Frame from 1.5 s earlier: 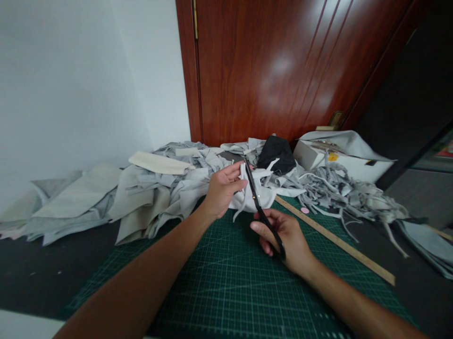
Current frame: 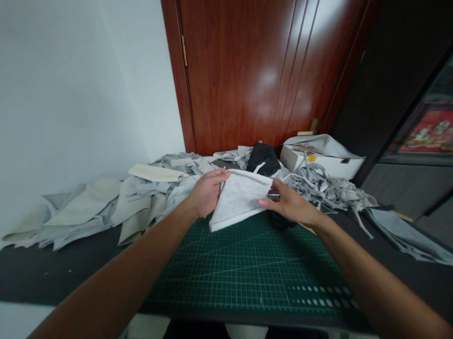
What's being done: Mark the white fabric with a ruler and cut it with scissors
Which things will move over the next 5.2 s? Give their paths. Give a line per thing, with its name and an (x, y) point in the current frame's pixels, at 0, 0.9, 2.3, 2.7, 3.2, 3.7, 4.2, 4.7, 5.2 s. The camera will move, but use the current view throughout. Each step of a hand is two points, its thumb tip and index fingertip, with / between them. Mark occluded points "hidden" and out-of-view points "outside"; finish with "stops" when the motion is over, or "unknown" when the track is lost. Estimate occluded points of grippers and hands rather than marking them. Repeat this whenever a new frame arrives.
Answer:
white fabric piece with rolled edges: (239, 199) (200, 202) (159, 179) stops
square white fabric piece: hidden (234, 189) (245, 186) (254, 183) (269, 203) (261, 196) (242, 223) (232, 214) (242, 195)
left hand: (234, 175)/(231, 178) (194, 172)/(195, 177) (251, 156)/(249, 151) (241, 152)/(239, 155) (249, 152)/(246, 157) (248, 157)/(235, 161) (227, 152)/(214, 172) (262, 195)/(251, 183) (212, 195)/(213, 190)
right hand: (257, 201)/(258, 190) (252, 225)/(260, 233) (258, 199)/(280, 167) (282, 167)/(282, 170) (294, 183)/(297, 180) (316, 163)/(318, 177) (275, 198)/(293, 200) (241, 178)/(257, 173) (253, 167)/(264, 164)

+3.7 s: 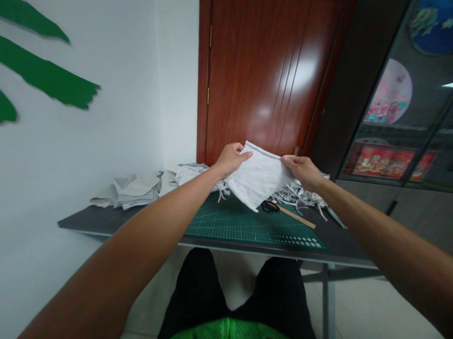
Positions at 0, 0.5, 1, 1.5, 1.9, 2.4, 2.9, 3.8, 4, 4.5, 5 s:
square white fabric piece: (257, 176) (248, 186) (242, 186) (245, 184) (239, 166) (240, 206) (243, 220) (240, 212) (239, 216) (231, 217) (230, 214)
left hand: (252, 155)/(247, 156) (245, 152)/(240, 158) (257, 173)/(252, 169) (228, 182)/(229, 179) (219, 162)/(224, 162) (224, 213)/(233, 208) (240, 217)/(245, 209) (235, 220)/(244, 208) (234, 221)/(243, 208) (252, 221)/(250, 223) (259, 222)/(262, 215)
right hand: (277, 158)/(282, 168) (262, 169)/(271, 175) (249, 165)/(255, 167) (253, 168)/(259, 167) (262, 156)/(262, 157) (262, 215)/(258, 217) (246, 209)/(246, 204) (245, 194)/(250, 199) (248, 199)/(255, 199) (249, 206)/(254, 204) (257, 207)/(257, 203)

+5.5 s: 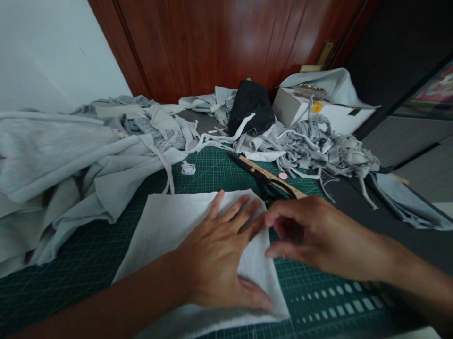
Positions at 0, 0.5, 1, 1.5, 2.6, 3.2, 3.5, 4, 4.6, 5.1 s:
square white fabric piece: (195, 240) (187, 250) (187, 249) (192, 251) (192, 246) (196, 243) (197, 243) (200, 247) stops
wooden ruler: (292, 190) (292, 190) (292, 190) (292, 190) (292, 190) (292, 190) (292, 190) (292, 190) (309, 195) (306, 255)
left hand: (273, 309)/(270, 220) (268, 293)/(268, 214) (265, 282)/(265, 208) (267, 288)/(266, 206) (264, 290)/(265, 208) unknown
right hand: (264, 254)/(269, 239) (280, 287)/(273, 298) (282, 275)/(270, 291) (303, 287)/(285, 289) (249, 183)/(246, 185) (250, 191)/(256, 191) (252, 183)/(257, 185) (289, 168)/(291, 173) (302, 199)/(308, 203) (282, 230)/(289, 239)

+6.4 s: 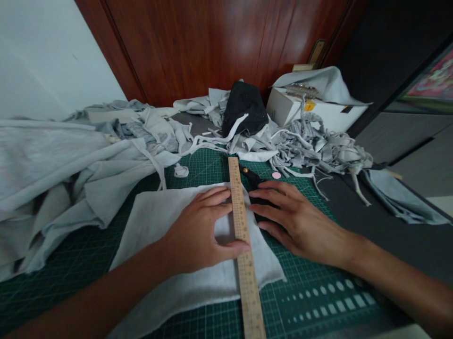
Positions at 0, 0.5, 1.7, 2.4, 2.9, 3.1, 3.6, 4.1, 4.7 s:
black scissors: (251, 177) (264, 168) (266, 164) stops
square white fabric piece: (190, 250) (190, 250) (190, 250) (190, 250) (190, 250) (190, 250) (190, 250) (190, 250) (203, 246)
wooden ruler: (242, 235) (242, 235) (244, 238) (248, 240) (261, 244) (253, 239) (233, 242) (235, 243) (244, 237)
left hand: (247, 250)/(247, 207) (247, 252)/(243, 209) (254, 255)/(260, 215) (236, 227)/(244, 216) (236, 227)/(244, 212) (236, 211)/(241, 182) (240, 215)/(244, 207) (248, 219)/(249, 199) (250, 221)/(253, 197)
right hand: (262, 221)/(248, 213) (274, 194)/(261, 186) (260, 197)/(254, 189) (266, 218)/(236, 213) (255, 228)/(258, 234) (257, 217)/(262, 226) (252, 191)/(242, 189) (249, 189)/(247, 194) (246, 188)/(250, 183)

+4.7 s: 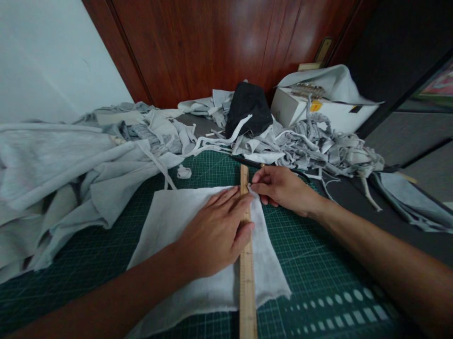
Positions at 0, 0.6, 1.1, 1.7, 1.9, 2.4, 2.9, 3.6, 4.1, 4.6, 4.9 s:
wooden ruler: (246, 243) (242, 243) (242, 242) (242, 243) (246, 243) (245, 246) (244, 246) (250, 246) (253, 251) stops
left hand: (253, 224)/(257, 200) (248, 226)/(252, 200) (246, 222)/(250, 197) (247, 222)/(250, 194) (253, 224)/(252, 198) (250, 226)/(251, 197) (245, 281)/(253, 209) (257, 289)/(256, 212) (261, 288)/(260, 213) (261, 286)/(260, 211) (261, 287)/(257, 210)
right hand: (249, 190)/(254, 185) (250, 187)/(256, 189) (250, 189)/(256, 182) (253, 193)/(250, 193) (252, 193)/(250, 184) (252, 192)/(250, 185) (253, 193)/(250, 184) (253, 193)/(251, 184) (253, 192)/(252, 185) (251, 195)/(254, 194) (256, 201)/(257, 208)

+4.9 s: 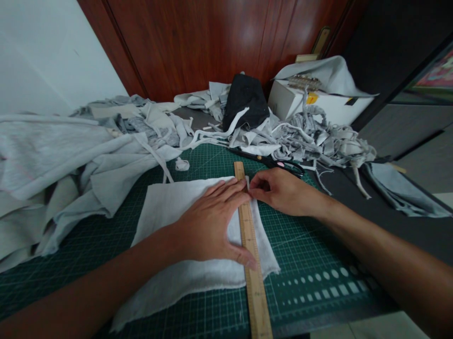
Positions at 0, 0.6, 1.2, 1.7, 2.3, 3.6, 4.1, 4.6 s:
right hand: (251, 191)/(252, 197) (252, 224)/(264, 227) (259, 242)/(255, 210) (274, 258)/(262, 239) (270, 265)/(264, 278) (244, 185)/(244, 183) (248, 183)/(250, 185) (249, 185)/(246, 176)

